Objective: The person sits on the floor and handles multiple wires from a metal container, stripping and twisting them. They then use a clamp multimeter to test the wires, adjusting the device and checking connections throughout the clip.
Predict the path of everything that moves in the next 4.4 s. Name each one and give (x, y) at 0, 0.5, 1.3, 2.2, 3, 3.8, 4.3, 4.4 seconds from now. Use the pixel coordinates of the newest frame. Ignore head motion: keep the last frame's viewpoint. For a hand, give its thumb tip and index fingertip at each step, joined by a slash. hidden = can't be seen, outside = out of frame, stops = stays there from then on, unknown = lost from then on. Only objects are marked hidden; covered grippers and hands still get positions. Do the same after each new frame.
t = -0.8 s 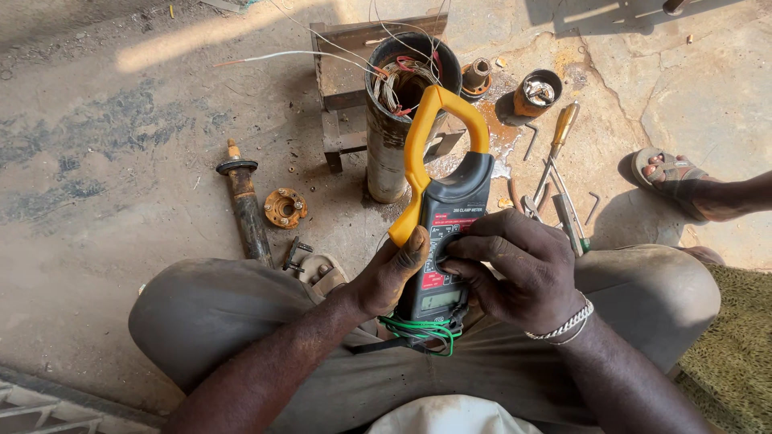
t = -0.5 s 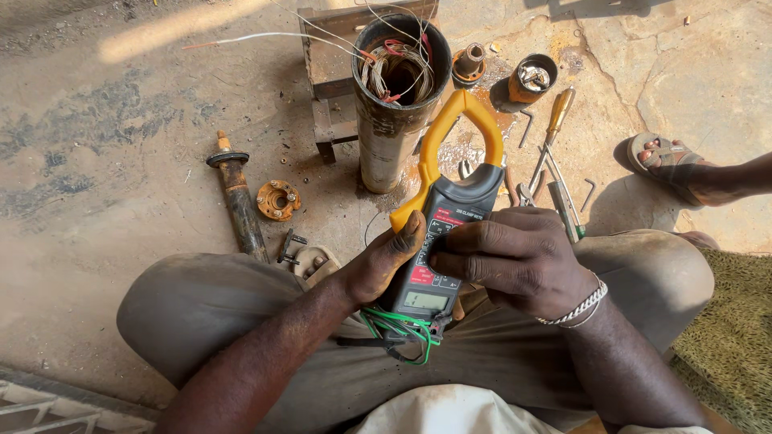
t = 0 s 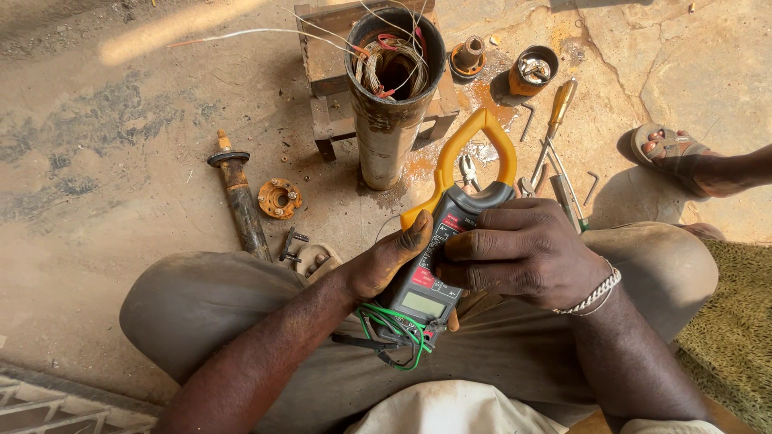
yellow and black clamp multimeter: (452, 234) (438, 213) (24, 163) (328, 228) (421, 238) (388, 189) (368, 185) (398, 230)
green and black test leads: (393, 332) (398, 336) (381, 110) (458, 270) (488, 233) (459, 213) (447, 201) (468, 271)
left hand: (418, 217)/(472, 231) (401, 239)/(466, 216) (70, 217)/(74, 58) (373, 320)/(365, 160) (474, 323)/(473, 257) (372, 192)/(382, 159) (383, 206)/(371, 155) (382, 223)/(388, 172)
right hand: (478, 289)/(442, 269) (488, 243)/(491, 225) (673, 136)/(658, 125) (435, 198)/(448, 186) (470, 163)/(477, 153) (452, 236)/(441, 221) (421, 311)/(428, 281) (407, 241)/(417, 195)

